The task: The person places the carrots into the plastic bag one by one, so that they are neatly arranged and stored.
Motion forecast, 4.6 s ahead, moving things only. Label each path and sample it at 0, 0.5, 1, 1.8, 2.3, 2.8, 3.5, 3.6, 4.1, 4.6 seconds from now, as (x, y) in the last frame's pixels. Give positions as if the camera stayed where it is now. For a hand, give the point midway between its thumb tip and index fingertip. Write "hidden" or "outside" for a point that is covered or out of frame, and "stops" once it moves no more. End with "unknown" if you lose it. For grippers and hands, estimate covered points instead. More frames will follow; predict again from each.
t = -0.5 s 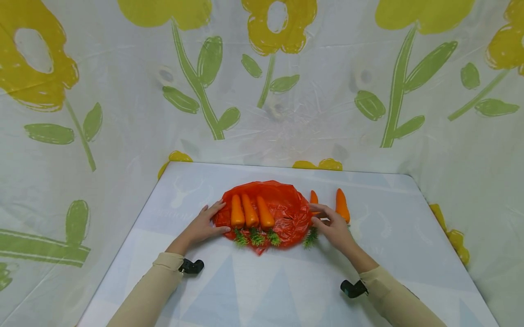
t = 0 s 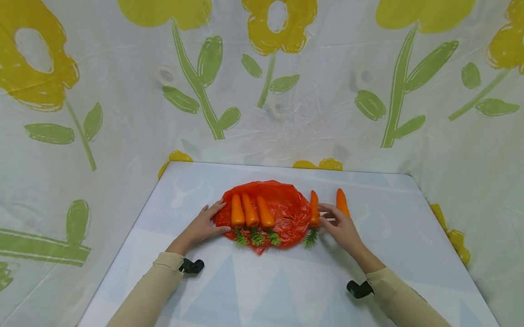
right hand: (317, 212) (328, 211) (339, 209) (342, 209) (338, 211) (338, 216) stops

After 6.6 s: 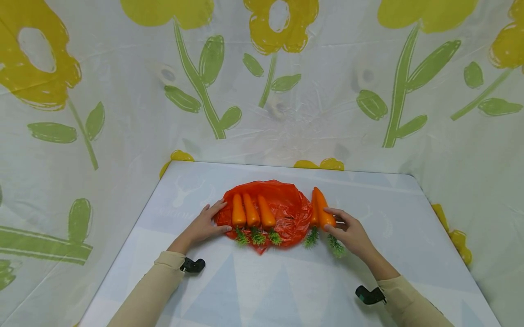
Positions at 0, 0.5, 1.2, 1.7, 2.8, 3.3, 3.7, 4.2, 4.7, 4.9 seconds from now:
orange carrot with green top: (323, 212) (319, 212) (312, 212) (303, 212) (284, 213) (277, 212) stops
right hand: (322, 219) (319, 220) (311, 221) (303, 221) (280, 218) stops

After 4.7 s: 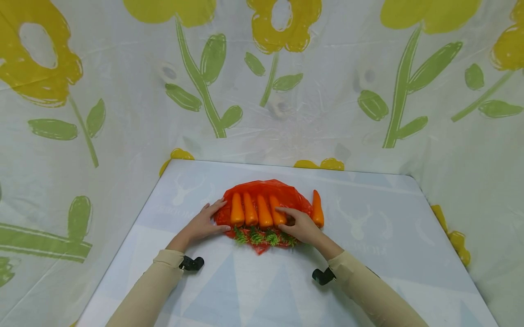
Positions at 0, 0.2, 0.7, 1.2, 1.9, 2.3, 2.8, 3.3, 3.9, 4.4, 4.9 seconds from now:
orange carrot with green top: (318, 210) (318, 210) (318, 210) (318, 210) (318, 210) (318, 210) (317, 209) (317, 210) (324, 212) stops
right hand: (274, 218) (276, 219) (282, 217) (291, 216) (304, 214) (311, 213) (314, 214) (312, 215) (321, 217) (328, 217) (324, 214)

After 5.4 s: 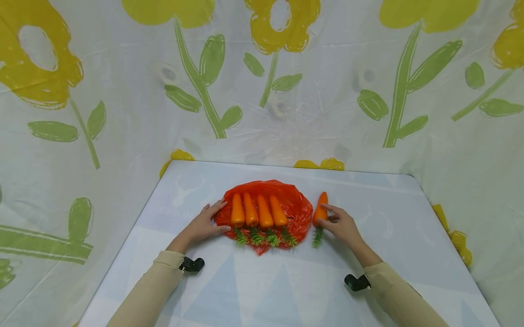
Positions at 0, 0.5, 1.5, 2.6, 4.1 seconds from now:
orange carrot with green top: (321, 212) (321, 211) (332, 213) (330, 213) (324, 210)

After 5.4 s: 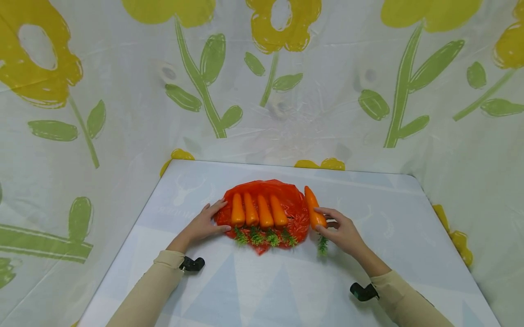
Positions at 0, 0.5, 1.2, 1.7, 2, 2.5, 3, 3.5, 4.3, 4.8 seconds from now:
orange carrot with green top: (315, 209) (311, 209) (300, 211) (295, 212) stops
right hand: (313, 219) (310, 220) (300, 223) (292, 223) (290, 221) (289, 217) (290, 216) (290, 216) (291, 218) (300, 215)

